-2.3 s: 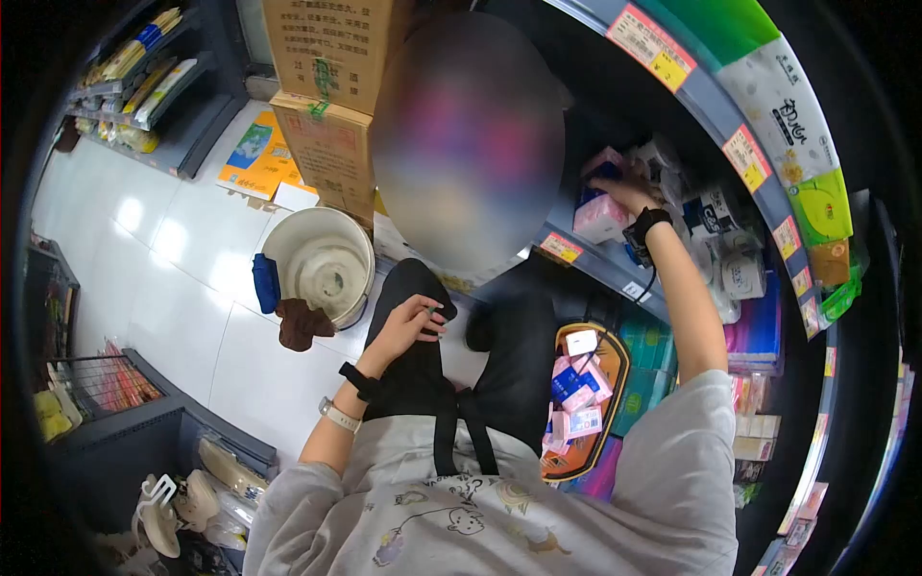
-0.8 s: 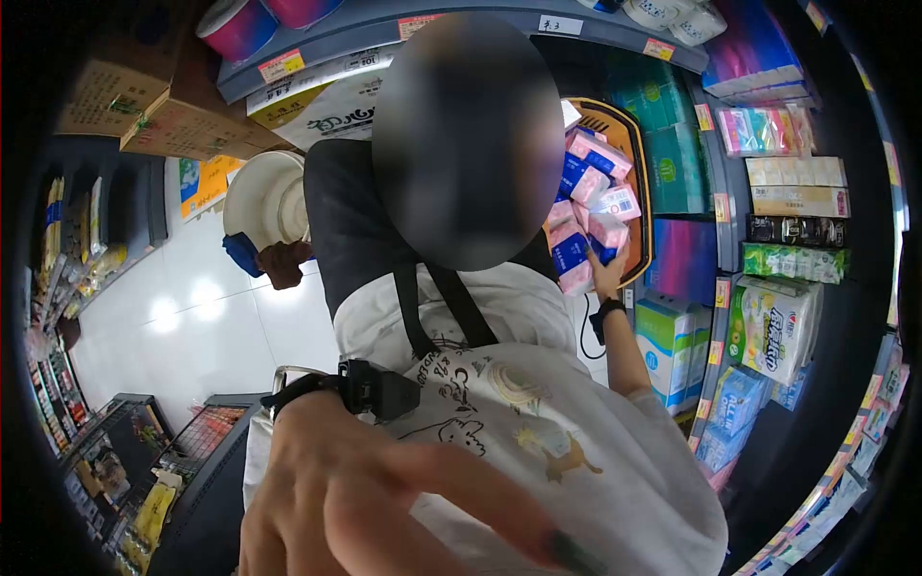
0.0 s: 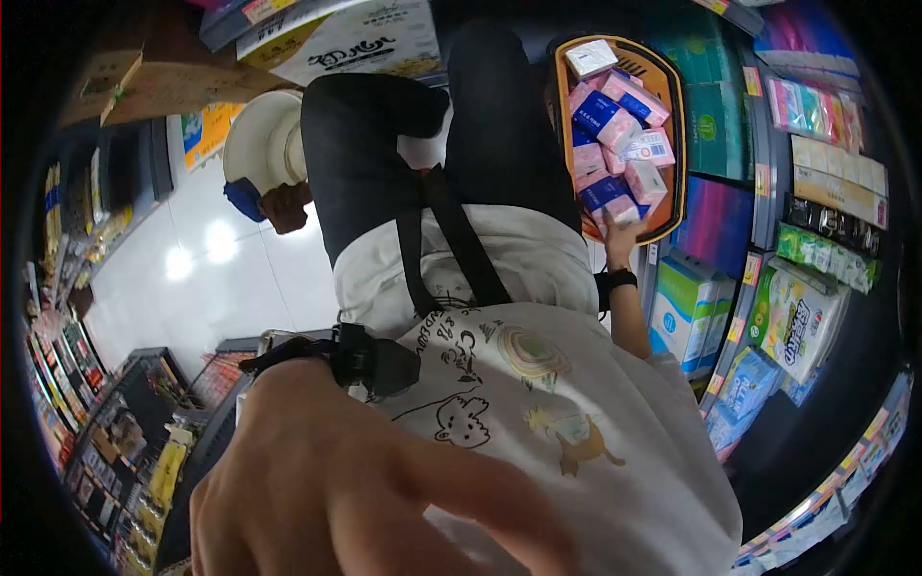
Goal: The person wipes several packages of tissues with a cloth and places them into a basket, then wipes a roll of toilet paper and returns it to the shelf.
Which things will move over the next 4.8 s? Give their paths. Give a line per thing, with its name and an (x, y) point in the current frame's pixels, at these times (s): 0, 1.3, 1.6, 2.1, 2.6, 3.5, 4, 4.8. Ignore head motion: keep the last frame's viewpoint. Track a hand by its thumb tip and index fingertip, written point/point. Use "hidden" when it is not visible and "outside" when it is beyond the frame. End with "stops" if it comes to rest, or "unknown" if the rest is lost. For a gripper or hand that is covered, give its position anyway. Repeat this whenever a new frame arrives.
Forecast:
brown cloth: (285, 206) (285, 206) (285, 206) (285, 206) (270, 214) (230, 235) (215, 104) outside
pink and blue tissue pack: (611, 203) (601, 92) (448, 49) (443, 77) (615, 48) (638, 152) (717, 80) hidden
right hand: (606, 211)/(648, 212) (658, 142)/(653, 111) (504, 57)/(499, 36) (479, 85)/(475, 55) (645, 75)/(625, 60) (642, 158)/(645, 144) (243, 266)/(209, 106) (482, 94)/outside

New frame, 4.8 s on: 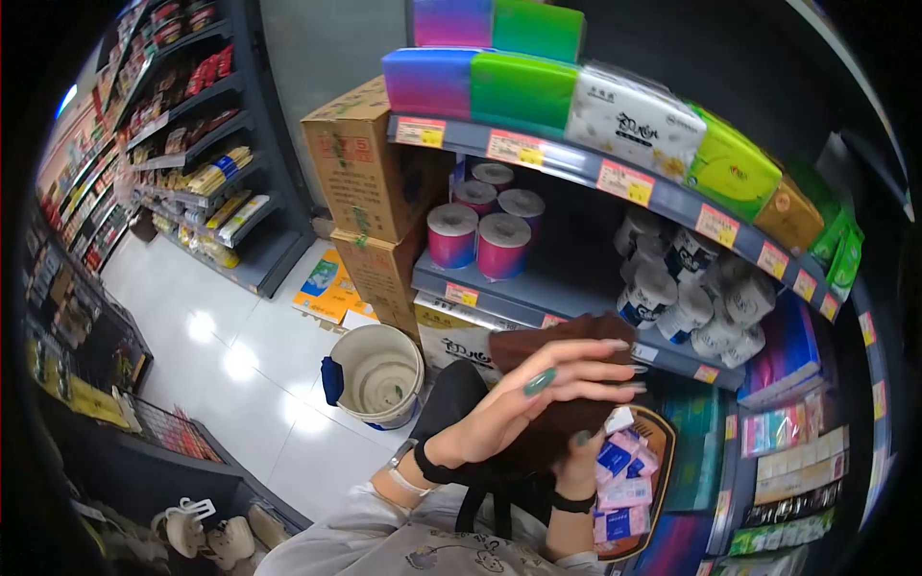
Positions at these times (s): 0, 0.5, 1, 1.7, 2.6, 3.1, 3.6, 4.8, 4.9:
brown cloth: (555, 389) (560, 389) hidden hidden (518, 406) (520, 382) (513, 409) (578, 417) (577, 420)
pink and blue tissue pack: hidden hidden hidden (612, 457) (577, 375) (559, 403) (566, 433) (661, 390) (658, 390)
left hand: (556, 379)/(614, 348) (535, 405)/(539, 355) unknown
right hand: (573, 439)/(587, 375) (539, 455)/(542, 399) (610, 398)/(626, 370) (609, 459)/(623, 470) (551, 417)/(596, 375) (542, 453)/(567, 410) (561, 465)/(577, 426) (662, 430)/(646, 393) (664, 432)/(646, 394)

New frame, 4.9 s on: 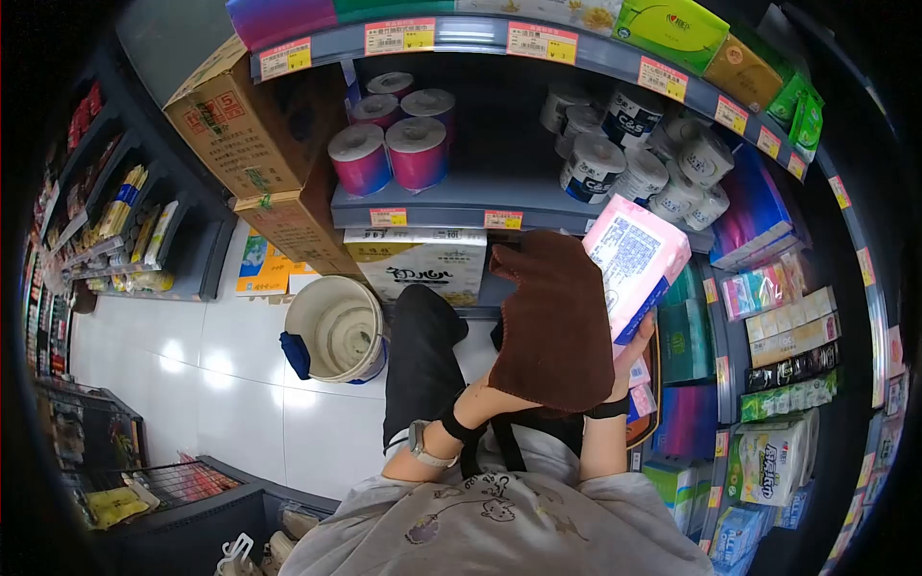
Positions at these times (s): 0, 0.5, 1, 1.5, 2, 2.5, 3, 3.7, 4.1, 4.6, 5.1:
brown cloth: (553, 320) (517, 312) (535, 319) (498, 315) (423, 323) hidden hidden hidden (423, 335) (447, 300) (400, 277)
pink and blue tissue pack: (634, 268) (587, 269) (578, 240) (575, 248) (518, 301) (549, 281) (533, 286) (510, 286) (499, 260) (527, 256) (490, 110)
left hand: (556, 398)/(560, 348) (513, 373)/(524, 336) (560, 398)/(556, 336) (530, 344)/(513, 298) (450, 339)/(440, 305) unknown
right hand: (654, 315)/(622, 275) (613, 293)/(586, 272) (615, 292)/(601, 252) (572, 312)/(598, 255) (556, 370)/(548, 309) (573, 348)/(652, 269) (569, 358)/(652, 276) (560, 376)/(581, 320) (571, 355)/(596, 288) (554, 283)/(583, 239) (509, 117)/(525, 99)

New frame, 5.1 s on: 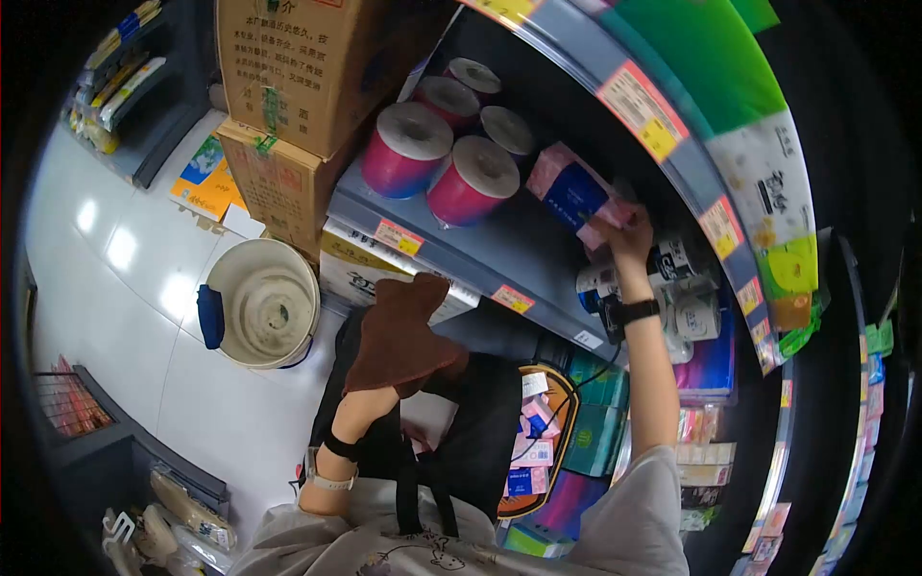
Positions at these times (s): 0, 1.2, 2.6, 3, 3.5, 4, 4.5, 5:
brown cloth: (403, 338) (356, 302) (354, 300) (368, 324) (424, 364) (439, 360) (480, 414) (493, 418)
pink and blue tissue pack: (579, 194) (535, 139) (527, 125) stops
pink and blue tissue pack: (543, 420) (543, 420) (543, 420) (543, 420) (539, 408) (530, 400) (536, 418) (545, 381)
left hand: (417, 370)/(408, 344) (373, 333)/(362, 305) (369, 325)/(362, 302) (368, 352)/(359, 325) (407, 383)/(399, 353) (426, 388)/(427, 366) (475, 425)/(481, 410) (492, 470)/(500, 443)
right hand: (592, 215)/(615, 205) (545, 128)/(555, 108) (563, 145)/(569, 133) (614, 329)/(605, 308) (545, 421)/(564, 407) (531, 394)/(549, 382) (558, 511)/(629, 449) (606, 495)/(591, 418)

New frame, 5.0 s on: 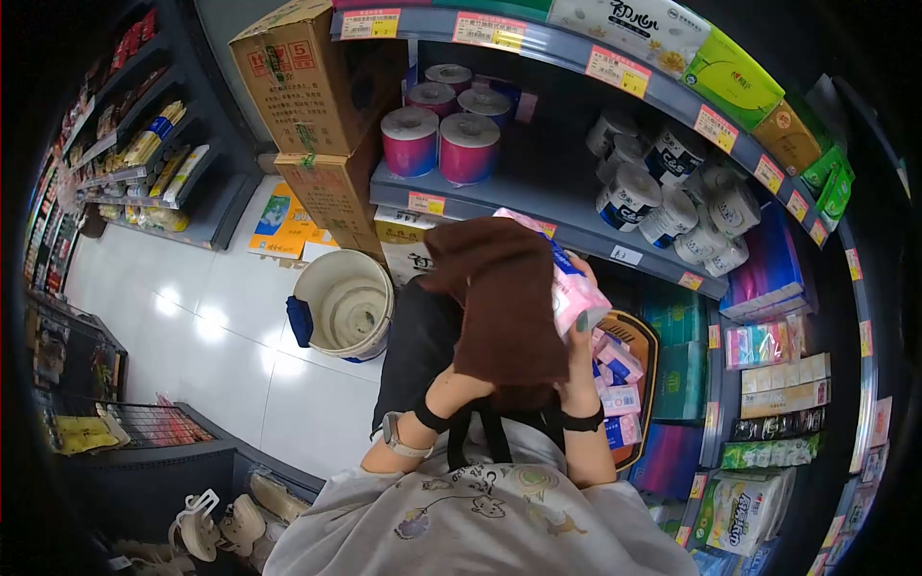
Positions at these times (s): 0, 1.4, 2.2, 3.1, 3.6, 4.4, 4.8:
brown cloth: (501, 300) (499, 337) (472, 316) (451, 289) (430, 270) (423, 269) (420, 266)
pink and blue tissue pack: (562, 276) (535, 351) (531, 255) (527, 170) (529, 113) (510, 104) hidden
pink and blue toilet paper roll: (484, 105) (484, 105) (484, 105) (484, 105) (484, 105) (484, 105) (459, 105)
left hand: (512, 353)/(516, 326) (508, 360)/(514, 331) (467, 312)/(479, 291) (448, 303)/(444, 287) (433, 277)/(426, 262) (429, 279)/(419, 262) (431, 272)/(420, 255)
right hand: (586, 320)/(574, 267) (595, 286)/(579, 265) (565, 241)/(554, 240) (576, 177)/(583, 144) (551, 131)/(566, 111) (524, 121)/(531, 107) (465, 107)/(456, 87)

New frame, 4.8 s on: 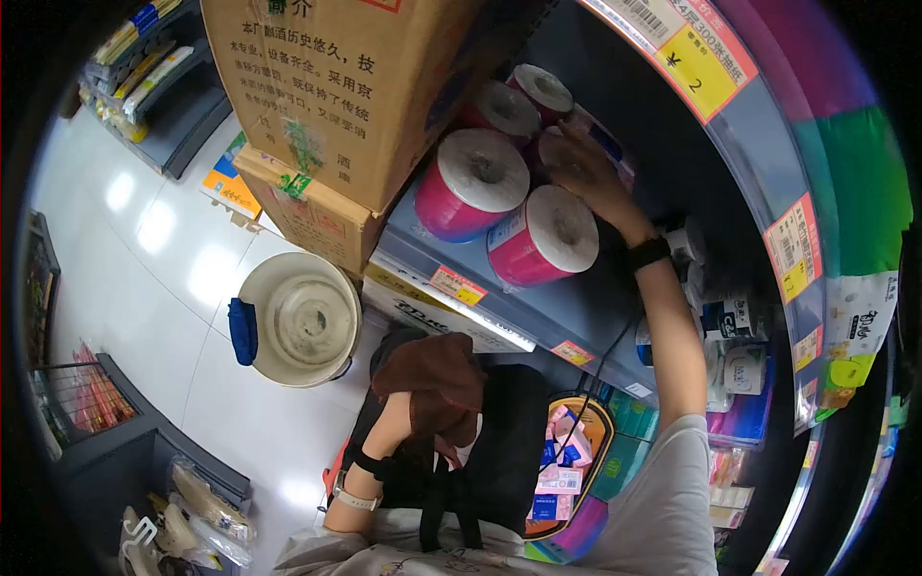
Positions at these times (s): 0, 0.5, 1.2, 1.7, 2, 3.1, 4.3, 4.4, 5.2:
brown cloth: (432, 383) (431, 383) (435, 386) (445, 395) (448, 395) (454, 397) (514, 478) (473, 464) (510, 566)
pink and blue tissue pack: (549, 452) (549, 452) (549, 452) (549, 452) (549, 452) (543, 459) (599, 534) (595, 562) (600, 533)
pink and blue toilet paper roll: (556, 156) (570, 170) (574, 173) stops
left hand: (448, 402)/(432, 360) (441, 395)/(435, 363) (444, 401)/(438, 368) (451, 412)/(439, 369) (457, 408)/(455, 377) (420, 451)/(418, 433) (498, 514)/(516, 492) (476, 488)/(490, 465) (561, 552)/(571, 517)
right hand: (569, 170)/(569, 131) (558, 159)/(550, 114) (585, 175)/(578, 130) (536, 296)/(589, 237) (547, 285)/(599, 230) (537, 463)/(542, 465) (575, 551)/(609, 510) (586, 575)/(611, 524) (613, 544)/(628, 496)

